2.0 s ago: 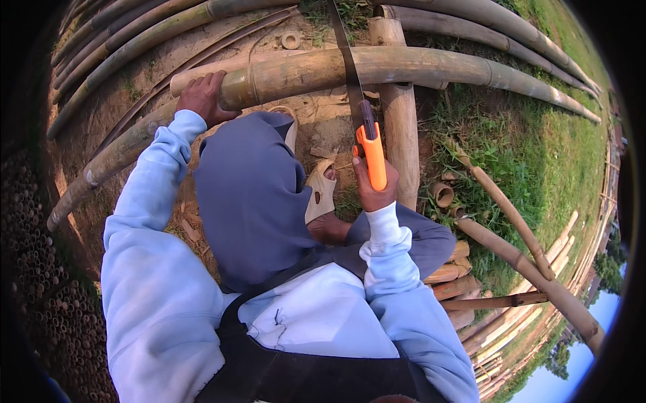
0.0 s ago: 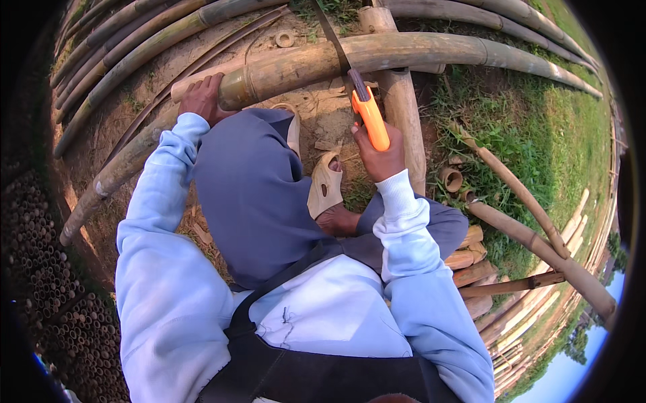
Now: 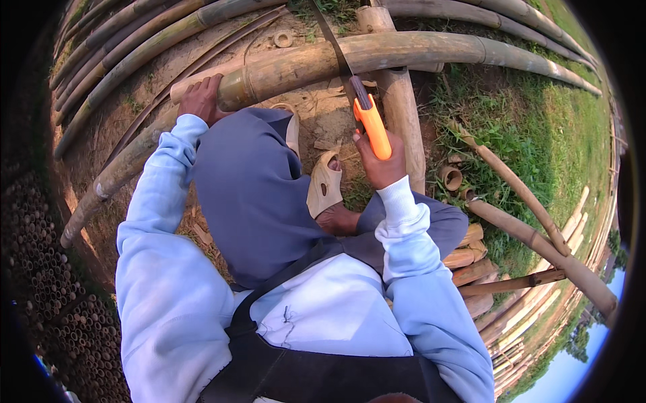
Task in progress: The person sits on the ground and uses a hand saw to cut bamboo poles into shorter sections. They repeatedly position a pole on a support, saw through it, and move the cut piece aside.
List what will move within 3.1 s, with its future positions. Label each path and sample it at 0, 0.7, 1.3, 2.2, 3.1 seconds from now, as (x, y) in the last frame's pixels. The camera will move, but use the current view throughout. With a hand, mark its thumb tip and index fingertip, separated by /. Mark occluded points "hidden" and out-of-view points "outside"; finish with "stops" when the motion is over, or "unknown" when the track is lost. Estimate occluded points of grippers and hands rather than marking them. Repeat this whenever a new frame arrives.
hand saw with orange handle: (357, 86) (384, 174) (379, 169) (356, 75) (378, 169)
left hand: (235, 112)/(219, 75) (234, 110)/(220, 72) (234, 110)/(220, 72) (232, 88)/(223, 72) (228, 92)/(221, 74)
right hand: (359, 150)/(363, 153) (384, 228)/(386, 222) (378, 214)/(381, 209) (355, 127)/(360, 129) (381, 225)/(383, 216)

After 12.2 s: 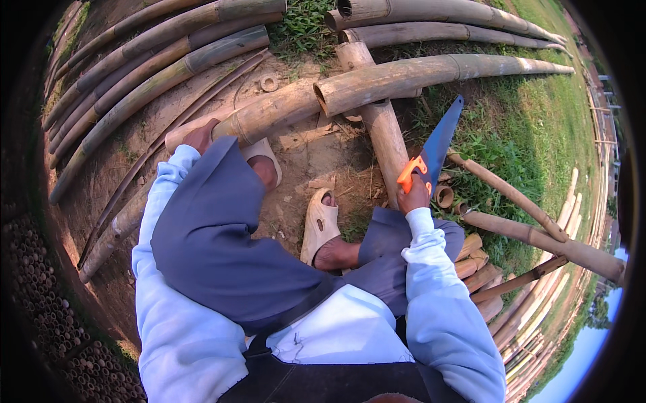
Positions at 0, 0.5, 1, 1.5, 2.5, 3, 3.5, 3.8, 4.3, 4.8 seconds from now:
hand saw with orange handle: (434, 151) (404, 181) (404, 181) (404, 181) (404, 181) (404, 181) (404, 181) (443, 156) (442, 154) (431, 154)
short thick bamboo section: hidden (197, 159) (188, 164) (185, 150) (203, 42) outside stops
long bamboo pole with white patches: (454, 68) (454, 68) (454, 68) (454, 68) (454, 68) (454, 68) (454, 68) (454, 68) (454, 68) (478, 70)
right hand: (403, 187)/(412, 176) (320, 79)/(329, 62) (315, 64)/(320, 52) (338, 35)/(345, 16) (428, 69)/(444, 59) outside (389, 99)/(385, 109) (424, 175)/(424, 163) (419, 179)/(423, 175) (414, 180)/(421, 171)

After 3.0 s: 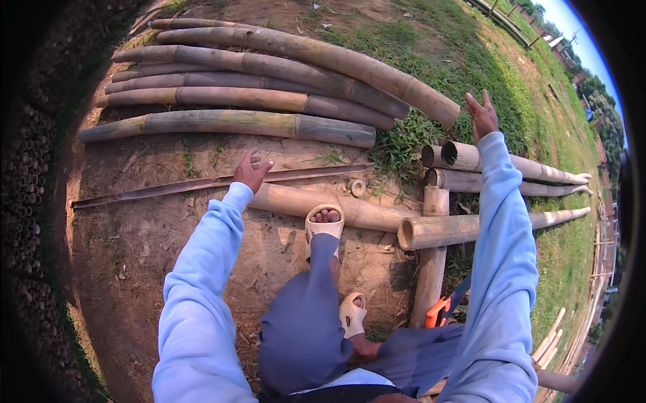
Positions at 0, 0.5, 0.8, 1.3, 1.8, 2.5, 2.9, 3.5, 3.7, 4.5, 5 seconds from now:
hand saw with orange handle: (450, 301) (450, 301) (468, 298) (464, 294) (453, 290) stops
long bamboo pole with white patches: (479, 227) (479, 227) (479, 227) (479, 227) (494, 216) (496, 220) (512, 229) (485, 219) (466, 229) (493, 234) (493, 234)
left hand: (272, 163)/(256, 150) (283, 180)/(284, 176) (353, 178)/(364, 158) (449, 212)/(459, 183) (444, 237)/(442, 201) (448, 242)/(442, 211) (461, 257)/(457, 221) (318, 239)/(331, 184) (287, 245)/(301, 196) (318, 197)/(329, 153) (424, 216)/(433, 199)
right hand: (464, 98)/(480, 96) (454, 250)/(445, 255) (447, 309)/(451, 300) (442, 311)/(445, 308) (437, 310)/(444, 304) (469, 223)/(455, 223) (487, 237)/(473, 228) (369, 232)/(351, 215) (342, 243)/(327, 229) (380, 299)/(377, 300) (391, 295)/(386, 290)

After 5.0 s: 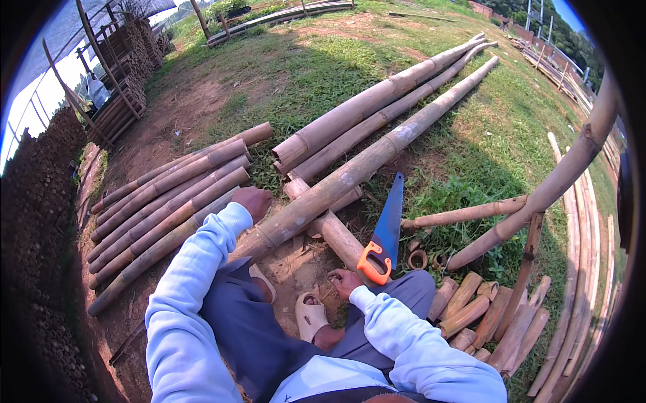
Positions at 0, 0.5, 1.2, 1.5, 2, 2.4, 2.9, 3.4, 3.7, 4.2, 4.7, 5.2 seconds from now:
left hand: (266, 210)/(269, 196) (266, 219)/(271, 198) (293, 226)/(294, 207) (280, 210)/(276, 196) (294, 222)/(295, 205) (288, 221)/(288, 205) stops
right hand: (333, 279)/(329, 278) (325, 287)/(329, 278) (342, 302)/(343, 301) (346, 301)/(345, 298) stops

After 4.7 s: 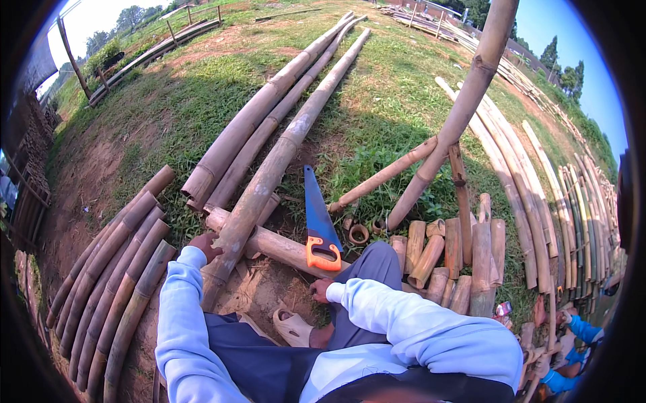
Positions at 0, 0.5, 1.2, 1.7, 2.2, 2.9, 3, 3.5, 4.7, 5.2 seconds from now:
long bamboo pole with white patches: (275, 166) (273, 167) (273, 168) (274, 168) (274, 168) (260, 194) (261, 196) (269, 186) (244, 230) (248, 226)
left hand: (223, 252)/(215, 237) (223, 252)/(215, 237) (223, 252)/(214, 237) (222, 252)/(215, 237) (222, 253)/(215, 236) (224, 259)/(205, 252) (230, 258)/(210, 253) (239, 262)/(234, 256) (191, 389)/(182, 369) (216, 300)/(194, 285)
right hand: (313, 298)/(311, 294) (314, 298)/(311, 294) (313, 298)/(312, 293) (314, 299)/(312, 293) (313, 299)/(311, 293) (275, 274)/(276, 274) (261, 258)/(264, 265) (238, 246)/(242, 256) (256, 294)/(260, 300) (251, 259)/(257, 269)

